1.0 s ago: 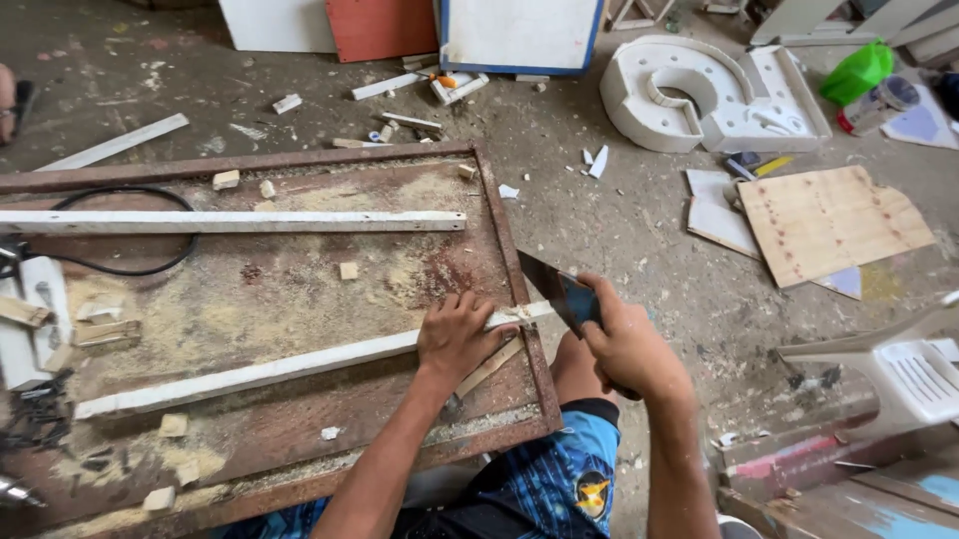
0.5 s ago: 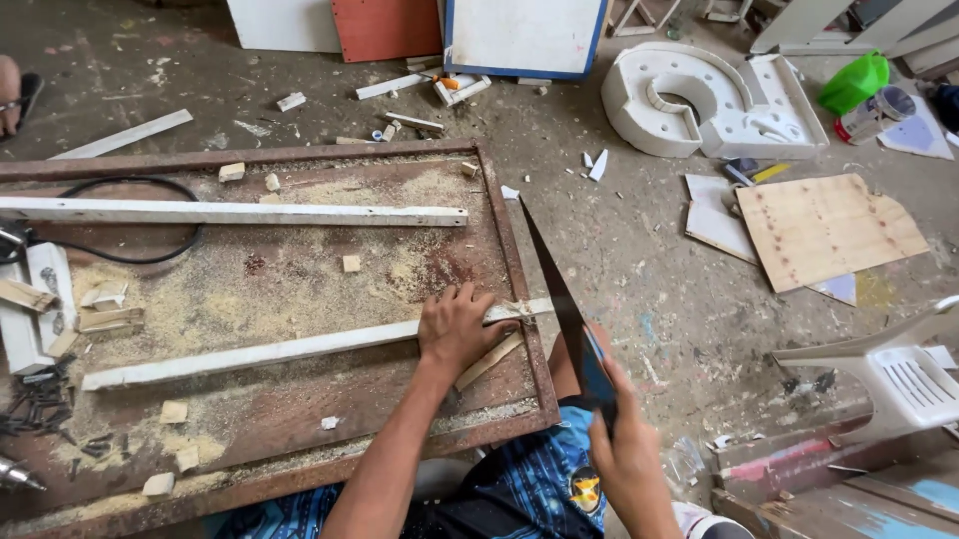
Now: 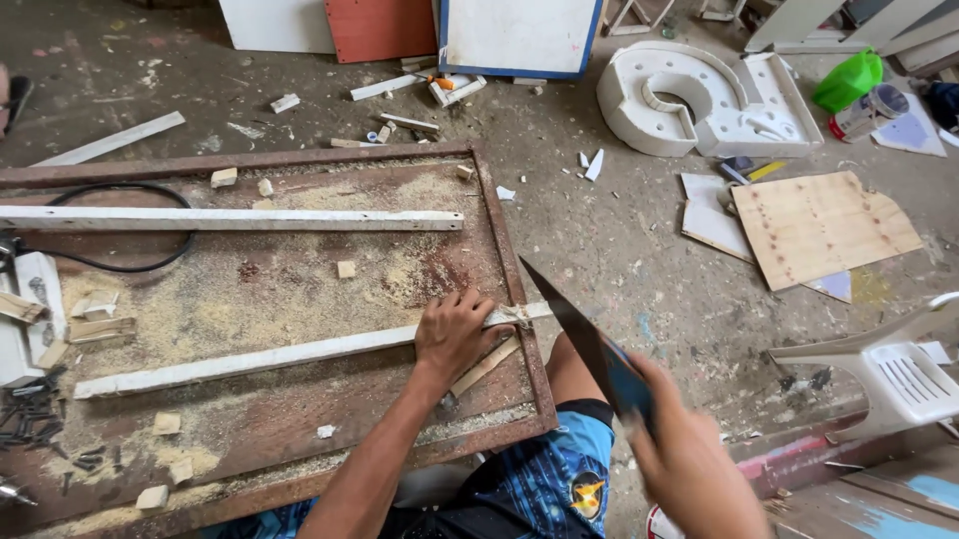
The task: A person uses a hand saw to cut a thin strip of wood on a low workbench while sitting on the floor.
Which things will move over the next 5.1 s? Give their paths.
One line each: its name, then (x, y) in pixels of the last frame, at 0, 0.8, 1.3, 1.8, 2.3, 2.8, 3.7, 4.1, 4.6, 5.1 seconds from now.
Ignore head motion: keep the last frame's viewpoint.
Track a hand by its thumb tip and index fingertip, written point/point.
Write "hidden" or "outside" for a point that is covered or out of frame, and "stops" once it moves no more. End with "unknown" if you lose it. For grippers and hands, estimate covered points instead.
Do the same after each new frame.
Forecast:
hand saw with blue handle: (596, 352) (583, 373) (552, 286) (562, 328) (591, 364) (552, 294) (560, 304) (559, 302) stops
short bare wood offcut: (485, 367) (485, 367) (485, 367) (485, 367) (485, 367) (485, 367) (485, 367) (485, 367) (494, 358) (492, 409)
left hand: (514, 328)/(473, 316) (514, 324)/(472, 315) (505, 328)/(476, 314) (514, 323)/(478, 312) (511, 329)/(472, 319) (509, 325)/(478, 310) (510, 324)/(474, 309) (511, 323)/(473, 309) (499, 346)/(485, 343) (483, 415)/(485, 402)
right hand: (629, 422)/(635, 352) (619, 482)/(634, 419) (572, 344)/(567, 295) (574, 422)/(590, 365) (621, 434)/(622, 364) (568, 354)/(571, 302) (576, 380)/(586, 317) (576, 376)/(588, 314) (570, 375)/(578, 317) (569, 375)/(579, 317)

